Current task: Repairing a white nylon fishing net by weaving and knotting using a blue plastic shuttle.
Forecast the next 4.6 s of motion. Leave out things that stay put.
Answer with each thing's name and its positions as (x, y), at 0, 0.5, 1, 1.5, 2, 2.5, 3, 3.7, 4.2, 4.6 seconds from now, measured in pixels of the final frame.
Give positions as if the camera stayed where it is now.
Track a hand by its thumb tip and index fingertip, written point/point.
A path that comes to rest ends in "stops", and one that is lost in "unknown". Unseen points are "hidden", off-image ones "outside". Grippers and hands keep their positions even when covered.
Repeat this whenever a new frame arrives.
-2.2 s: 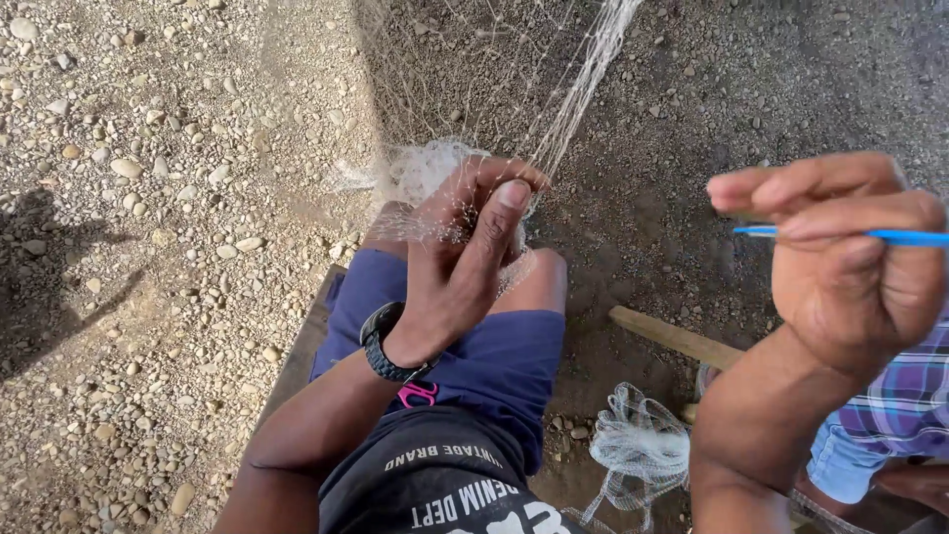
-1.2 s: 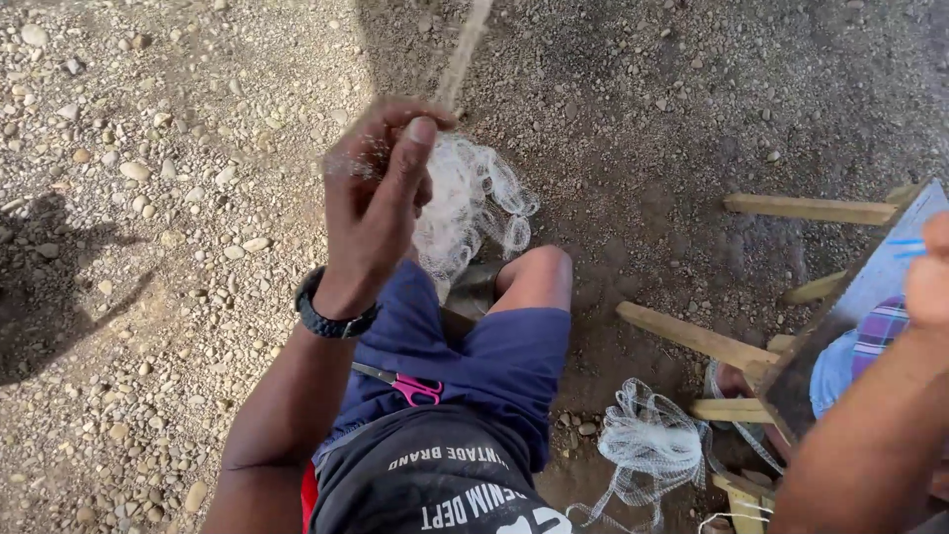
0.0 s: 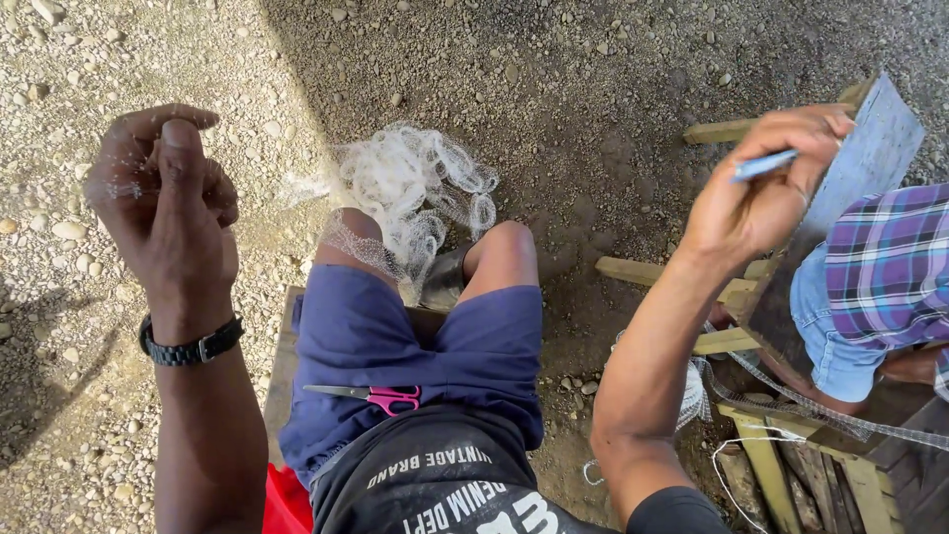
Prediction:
blue plastic netting shuttle: (764, 165) (552, 306) (468, 314) (455, 283) (474, 246) (489, 229) (531, 218) (681, 214) (494, 289) (431, 388)
white nylon fishing net: (393, 185) (342, 209) (359, 199) (357, 201) (367, 199) (379, 194) (398, 196) (336, 185) (317, 167) (336, 170)
left hand: (174, 129)/(202, 127) (186, 90)/(214, 86) (223, 87)/(239, 92) (202, 76)/(222, 114) (192, 80)/(210, 100) (195, 86)/(189, 51) (189, 91)/(213, 92) (275, 149)/(300, 135) (366, 230)/(353, 220) (389, 201)/(366, 181)
right hand: (827, 148)/(845, 117) (559, 277)/(540, 286) (462, 295)/(457, 314) (461, 288)/(438, 261) (484, 262)/(463, 234) (490, 237)/(483, 215) (526, 224)/(522, 207) (715, 221)/(698, 198) (503, 295)/(479, 270) (472, 426)/(394, 340)

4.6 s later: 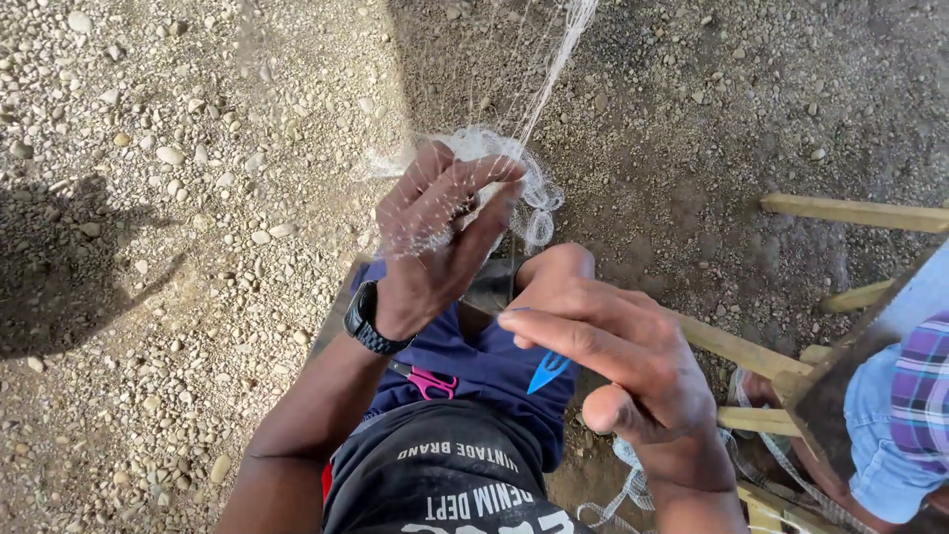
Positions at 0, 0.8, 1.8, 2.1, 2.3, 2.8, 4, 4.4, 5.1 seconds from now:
blue plastic netting shuttle: (549, 371) (575, 227) (737, 117) (760, 16) (785, 9) (598, 282) (487, 449) (493, 189) (463, 234)
white nylon fishing net: (482, 151) (467, 161) (453, 148) (445, 142) (438, 138) (440, 162) (477, 191) (441, 176) (448, 165)
left hand: (518, 191)/(509, 168) (497, 208)/(523, 221) (484, 214)/(483, 178) (486, 198)/(478, 173) (479, 189)/(476, 173) (461, 218)/(461, 220) (503, 270)/(476, 237) (429, 210)/(443, 203) (464, 207)/(478, 187)
right hand: (604, 412)/(507, 320) (593, 216)/(588, 184) (683, 134)/(665, 89) (678, 30)/(678, 14) (683, 26)/(681, 1) (585, 246)/(553, 252) (536, 478)/(451, 380) (515, 187)/(512, 174) (476, 231)/(461, 191)

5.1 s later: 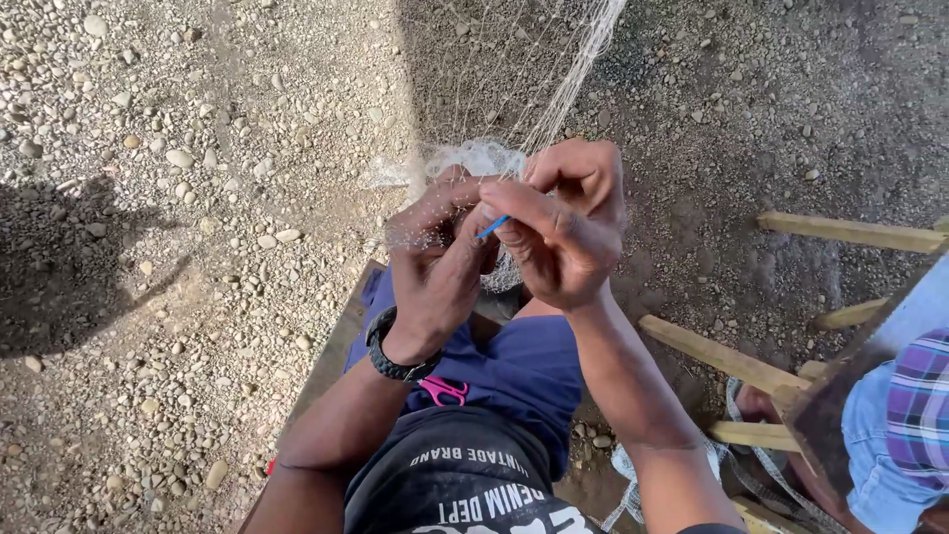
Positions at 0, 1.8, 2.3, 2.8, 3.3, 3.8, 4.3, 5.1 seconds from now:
blue plastic netting shuttle: (495, 225) (675, 416) (664, 376) (652, 362) (640, 359) (636, 354) (631, 355) (624, 353)
white nylon fishing net: (482, 160) (522, 197) (581, 135) (580, 137) (564, 137) (562, 154) (563, 153) (560, 161)
left hand: (497, 201)/(509, 183) (528, 261)/(555, 261) (585, 162)/(624, 135) (565, 158)/(611, 160) (554, 158)/(602, 159) (542, 168)/(601, 190) (532, 159)/(588, 183) (526, 160)/(579, 193)
right hand: (509, 223)/(495, 185) (630, 366)/(630, 357) (628, 339)/(630, 328) (618, 328)/(619, 318) (607, 328)/(610, 315) (604, 321)/(598, 307) (601, 322)/(595, 304) (594, 320)/(588, 304)

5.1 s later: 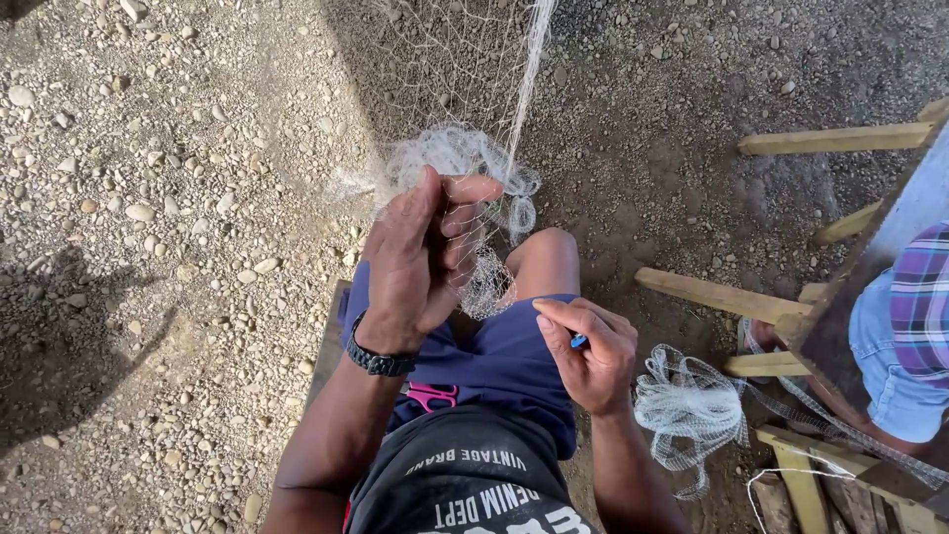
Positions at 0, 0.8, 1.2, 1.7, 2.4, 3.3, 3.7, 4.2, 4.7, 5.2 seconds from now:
blue plastic netting shuttle: (578, 341) (429, 130) (345, 167) (479, 181) (615, 211) (603, 205) (599, 203) (590, 204) (579, 212) (520, 189)
white nylon fishing net: (463, 160) (347, 183) (313, 147) (412, 141) (517, 144) (517, 144) (511, 145) (512, 147) (507, 152) (470, 161)
left hand: (424, 169)/(495, 188) (300, 190)/(321, 184) (296, 200)/(319, 204) (355, 185)/(393, 164) (448, 199)/(481, 140) (434, 194)/(467, 138) (431, 186)/(464, 135) (433, 182)/(470, 138) (438, 181)/(482, 148) (489, 216)/(488, 208)
right hand: (544, 313)/(533, 298) (446, 143)/(416, 134) (356, 165)/(345, 155) (523, 176)/(521, 126) (620, 221)/(606, 198) (610, 212)/(593, 196) (614, 207)/(587, 193) (621, 202)/(581, 192) (618, 218)/(574, 208) (530, 186)/(510, 170)

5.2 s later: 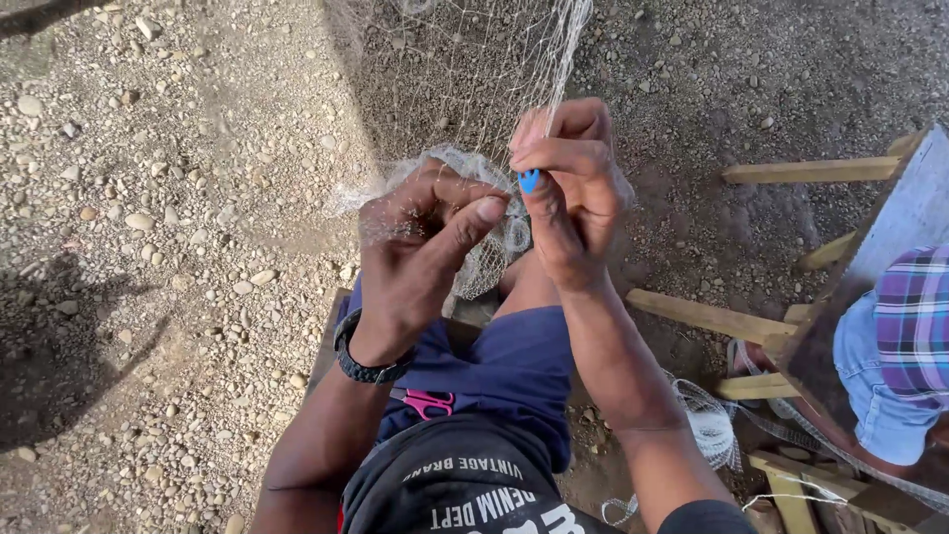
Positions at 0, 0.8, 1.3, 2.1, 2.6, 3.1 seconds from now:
blue plastic netting shuttle: (528, 181) (712, 261) (479, 361) (515, 236) (749, 349) (557, 295)
white nylon fishing net: (482, 156) (454, 161) (460, 158) (452, 180) (448, 191) (446, 200)
left hand: (497, 208)/(496, 202) (476, 218)/(479, 215) (481, 207)/(474, 200) (487, 236)/(491, 230) (483, 245)/(486, 233) (480, 256)/(481, 237)
right hand: (537, 177)/(519, 164) (735, 257)/(722, 253) (487, 331)/(471, 327) (522, 240)/(509, 201) (793, 374)/(757, 347) (526, 295)/(517, 279)

